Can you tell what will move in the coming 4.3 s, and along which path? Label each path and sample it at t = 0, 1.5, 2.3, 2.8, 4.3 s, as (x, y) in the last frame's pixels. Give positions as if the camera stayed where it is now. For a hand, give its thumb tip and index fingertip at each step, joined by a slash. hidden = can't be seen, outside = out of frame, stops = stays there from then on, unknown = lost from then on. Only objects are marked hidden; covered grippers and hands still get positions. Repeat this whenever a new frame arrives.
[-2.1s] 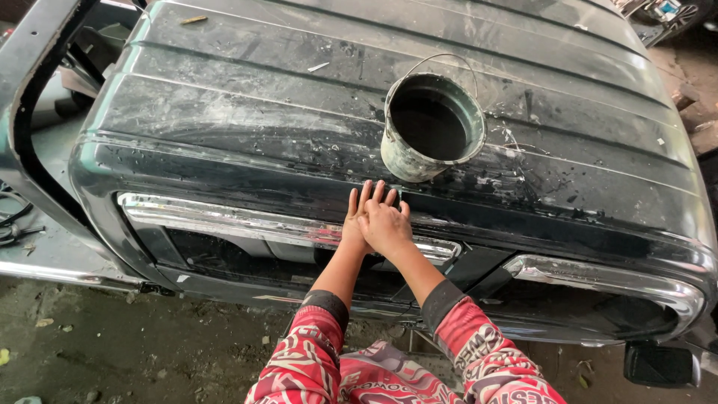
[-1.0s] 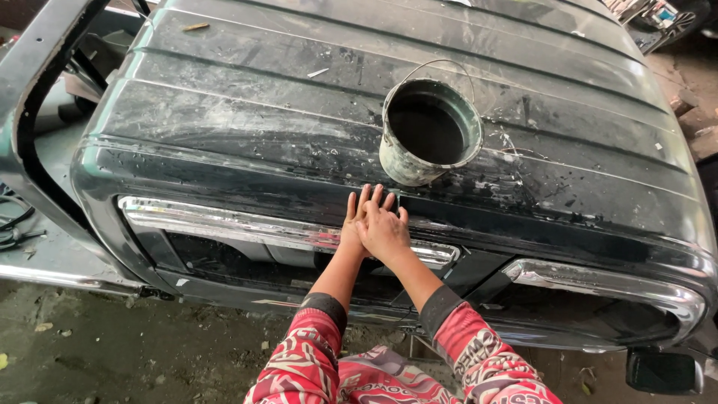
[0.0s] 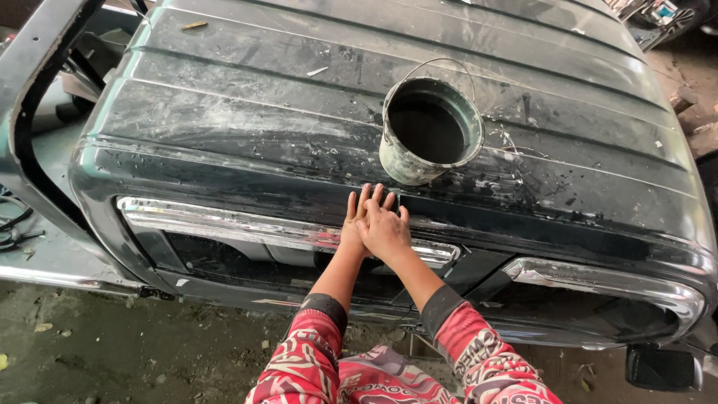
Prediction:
dark teal sandpaper piece: (395, 202) (395, 202) (396, 202) (395, 203) (327, 200)
left hand: (388, 226)/(391, 192) (389, 226)/(391, 193) (389, 229)/(391, 194) (389, 228)/(391, 194) (324, 215)/(318, 187)
right hand: (360, 222)/(367, 209) (361, 222)/(366, 217) (360, 223)/(367, 209) (360, 223)/(367, 211) (455, 204)/(460, 207)

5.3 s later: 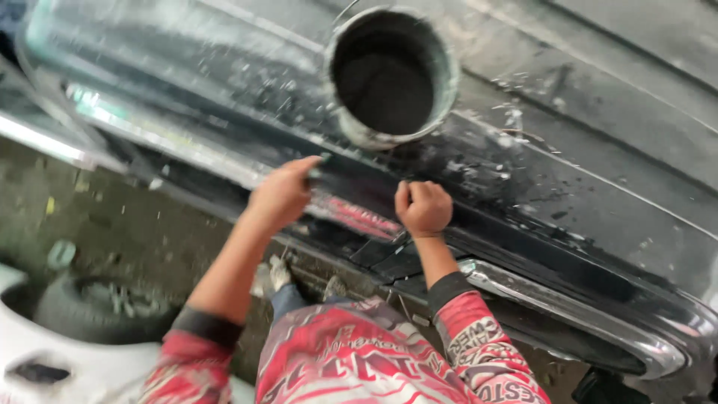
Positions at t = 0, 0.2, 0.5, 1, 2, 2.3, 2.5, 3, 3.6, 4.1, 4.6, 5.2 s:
dark teal sandpaper piece: (316, 169) (325, 94) (380, 111) (377, 103) (381, 52) (333, 85) (270, 97) (287, 177) (364, 205) (390, 219) hidden hidden
left hand: (310, 183)/(316, 158) (314, 116)/(323, 78) (380, 114)/(368, 114) (359, 102)/(353, 109) (393, 61)/(380, 64) (332, 81)/(340, 79) (264, 98)/(278, 95) (289, 178)/(290, 186) (358, 195)/(365, 198) (384, 213)/(383, 208) (329, 211)/(352, 202) (338, 216)/(362, 195)
right hand: (403, 182)/(410, 195) (401, 179)/(410, 195) (401, 179)/(409, 194) (401, 179)/(408, 192) (403, 182)/(410, 193) (407, 184)/(414, 193) (433, 122)/(437, 130) (333, 94)/(339, 86) (384, 202)/(403, 195) (397, 232)/(395, 215) (381, 214)/(408, 194) (366, 222)/(379, 201)

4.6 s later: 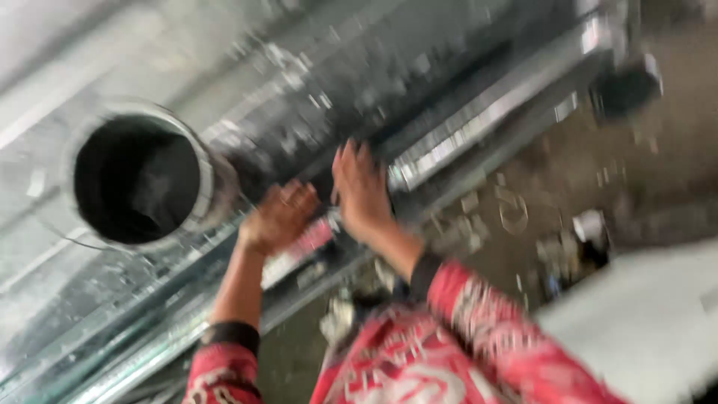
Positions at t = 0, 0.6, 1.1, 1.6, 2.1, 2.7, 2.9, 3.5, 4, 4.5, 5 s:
dark teal sandpaper piece: hidden hidden hidden hidden (416, 142) (419, 134) (419, 131) (422, 123) (425, 129) (395, 152) (400, 132)
left hand: (305, 224)/(312, 199) (314, 220)/(312, 187) (314, 220)/(308, 188) (312, 217)/(307, 186) (314, 223)/(309, 191) (314, 215)/(307, 190) (311, 220)/(300, 202) (306, 218)/(295, 201) (303, 215)/(292, 199) (300, 211)/(289, 191) (296, 213)/(282, 198)
right hand: (339, 185)/(341, 150) (338, 202)/(329, 178) (362, 184)/(364, 153) (371, 168)/(367, 159) (401, 154)/(407, 132) (341, 188)/(346, 160) (354, 190)/(347, 166) (414, 132)/(424, 109) (412, 131)/(433, 110) (386, 146)/(415, 130) (388, 129)/(417, 101)

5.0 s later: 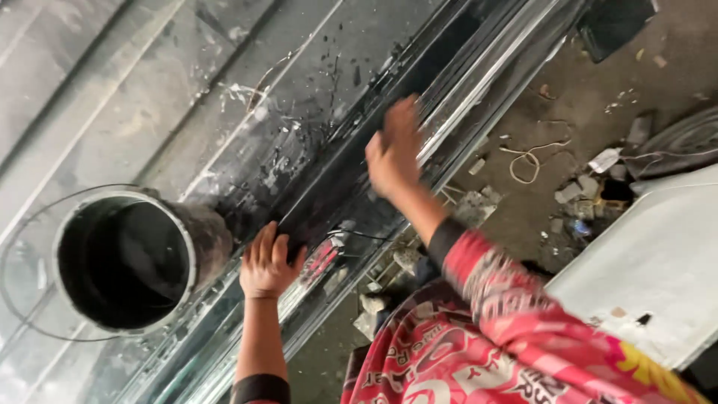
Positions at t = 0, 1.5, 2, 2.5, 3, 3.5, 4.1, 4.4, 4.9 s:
dark teal sandpaper piece: (384, 137) hidden hidden hidden (283, 263) (294, 239) (352, 177) (294, 248) (281, 233)
left hand: (302, 241)/(284, 232) (296, 247)/(279, 239) (306, 252)/(289, 239) (302, 253)/(288, 230) (241, 315)/(242, 292) (237, 318)/(230, 294) (234, 316)/(228, 294) (234, 316)/(227, 293) (234, 308)/(227, 288)
right hand: (371, 137)/(393, 102) (339, 180)/(345, 148) (327, 220)/(327, 187) (302, 255)/(297, 229) (291, 277)/(283, 254) (294, 254)/(292, 223) (331, 193)/(353, 167) (286, 263)/(300, 229) (277, 252)/(285, 217)

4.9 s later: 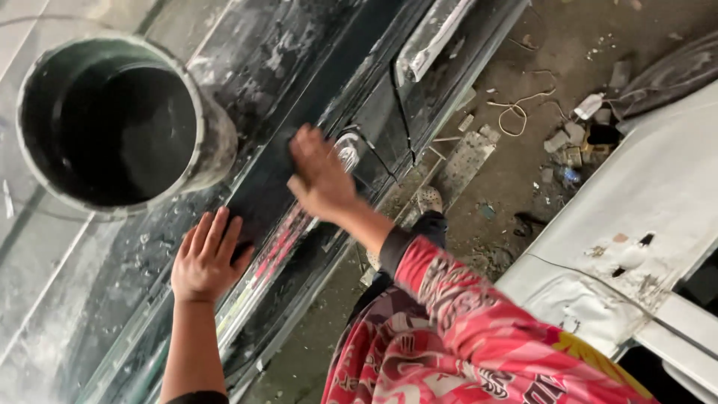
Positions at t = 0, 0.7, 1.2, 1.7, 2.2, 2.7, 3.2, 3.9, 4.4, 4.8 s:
dark teal sandpaper piece: (294, 155) (270, 227) (265, 211) (268, 210) (268, 211) (268, 218) (265, 217) (278, 209) (274, 211) (272, 215)
thin whitish tape strip: hidden hidden (329, 134) (330, 136) (305, 180) (288, 249) (281, 251) (386, 228) hidden hidden
left hand: (250, 242)/(239, 218) (255, 227)/(255, 209) (250, 217)/(247, 209) (251, 213)/(248, 206) (252, 219)/(250, 209) (252, 227)/(248, 216) (248, 221)/(246, 216) (269, 229)/(259, 209) (260, 224)/(254, 212) (260, 229)/(253, 214)
right hand: (291, 178)/(296, 136) (277, 242)/(265, 220) (327, 137)/(335, 123) (336, 135)/(336, 130) (311, 181)/(312, 180) (291, 276)/(298, 273) (302, 287)/(306, 286) (436, 251)/(441, 244) (412, 221)/(412, 207) (344, 142)/(342, 128)

